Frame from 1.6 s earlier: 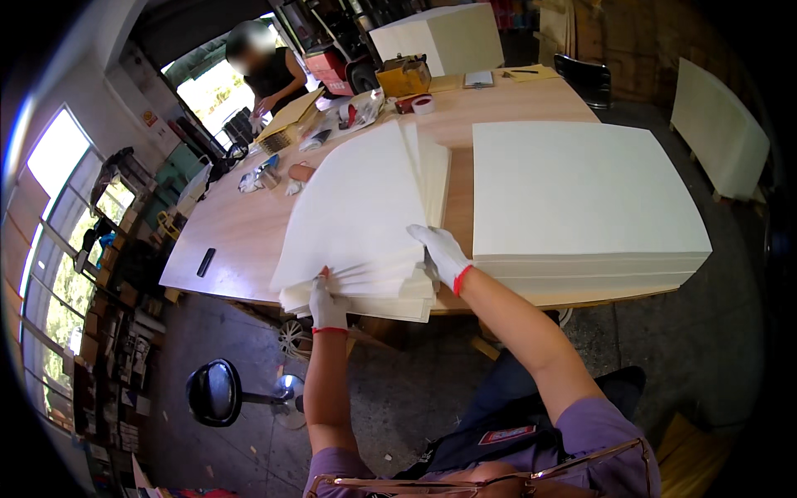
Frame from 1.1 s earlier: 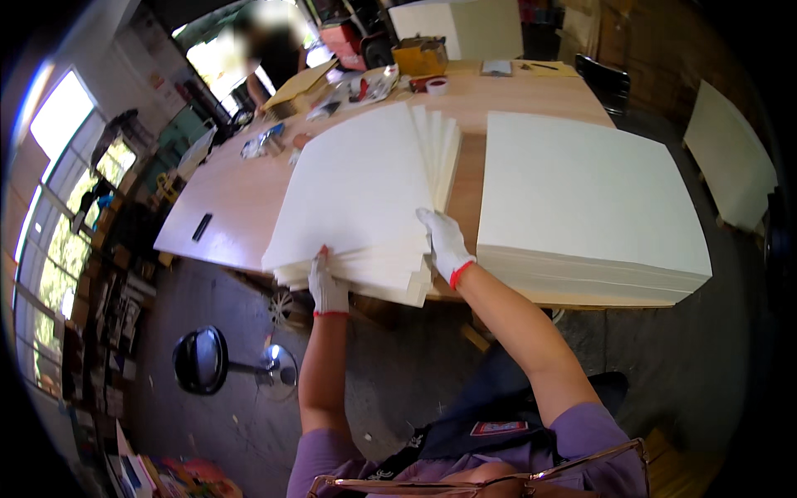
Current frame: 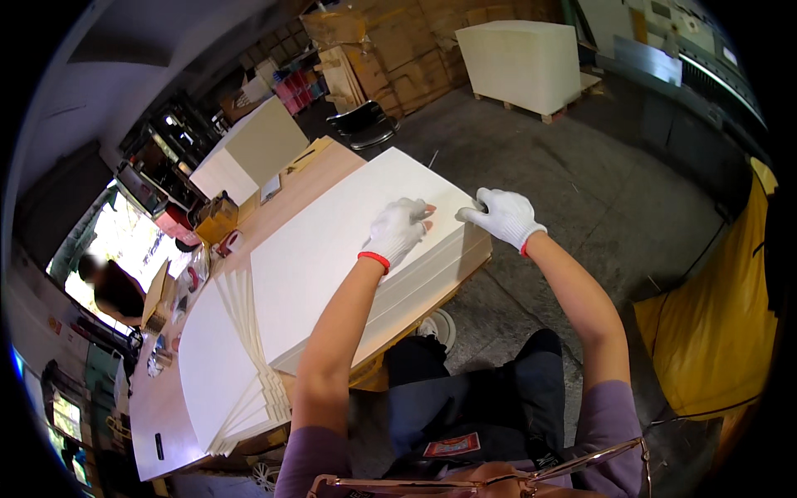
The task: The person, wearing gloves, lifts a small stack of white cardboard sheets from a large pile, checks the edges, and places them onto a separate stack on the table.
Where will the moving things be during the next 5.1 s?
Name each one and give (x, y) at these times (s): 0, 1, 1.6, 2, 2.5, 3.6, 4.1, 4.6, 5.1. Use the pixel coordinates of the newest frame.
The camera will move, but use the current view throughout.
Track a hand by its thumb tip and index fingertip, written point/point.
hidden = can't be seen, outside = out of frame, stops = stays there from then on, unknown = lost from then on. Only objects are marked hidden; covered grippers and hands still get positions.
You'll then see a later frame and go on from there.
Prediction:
left hand: (427, 226)/(429, 212) (442, 225)/(441, 200) (443, 222)/(444, 205) (446, 227)/(441, 211) (441, 220)/(441, 202) (444, 232)/(449, 207) (445, 220)/(446, 201) (447, 228)/(445, 206) (451, 228)/(450, 209)
right hand: (466, 212)/(488, 208) (465, 177)/(466, 194) (463, 181)/(466, 193) (462, 181)/(465, 191) (462, 180)/(466, 193) (471, 207)/(488, 209) (461, 188)/(467, 193) (470, 184)/(468, 193) (469, 187)/(470, 191)

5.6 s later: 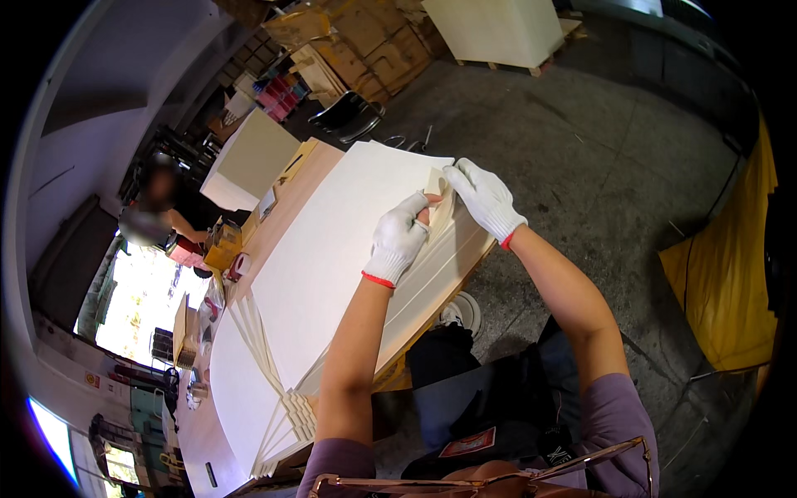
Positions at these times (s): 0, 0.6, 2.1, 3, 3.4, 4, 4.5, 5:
right hand: (449, 171)/(455, 174) (448, 172)/(457, 180) (445, 172)/(446, 174) (448, 174)/(451, 176) (447, 175)/(452, 179) (444, 175)/(455, 183) (453, 194)/(463, 185) (462, 178)/(471, 189)

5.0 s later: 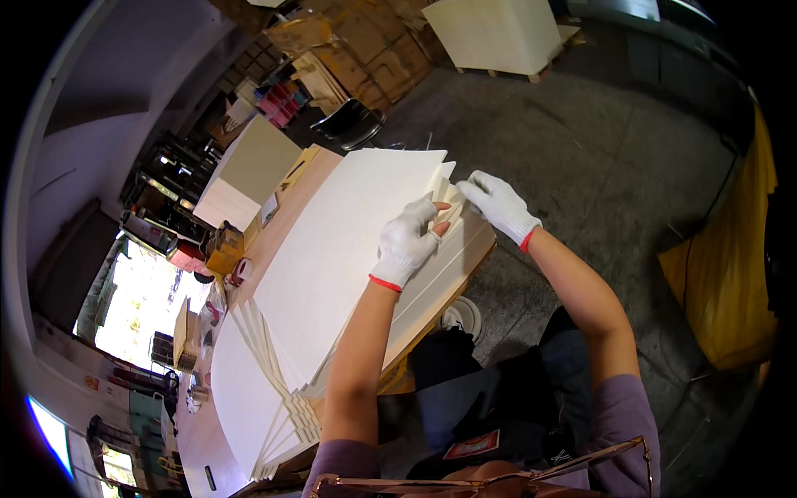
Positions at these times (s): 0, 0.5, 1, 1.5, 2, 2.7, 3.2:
right hand: (462, 183)/(471, 193) (460, 207)/(475, 199) (442, 187)/(454, 190) (451, 177)/(452, 184) (449, 181)/(451, 181) (451, 181)/(454, 183) (450, 182)/(457, 185)

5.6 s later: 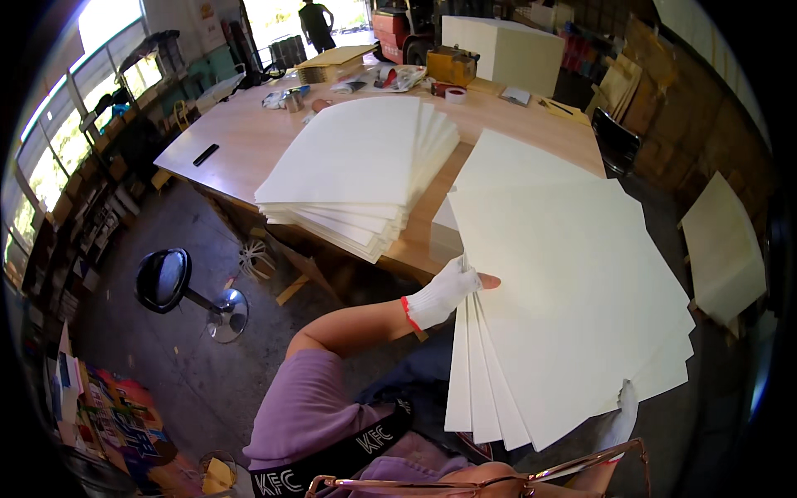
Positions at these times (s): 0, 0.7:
fanned batch of white cardboard sheets: (560, 299) (353, 91)
left hand: (493, 278)/(495, 263) (278, 156)/(292, 148)
right hand: (624, 388)/(622, 377) (401, 159)/(406, 148)

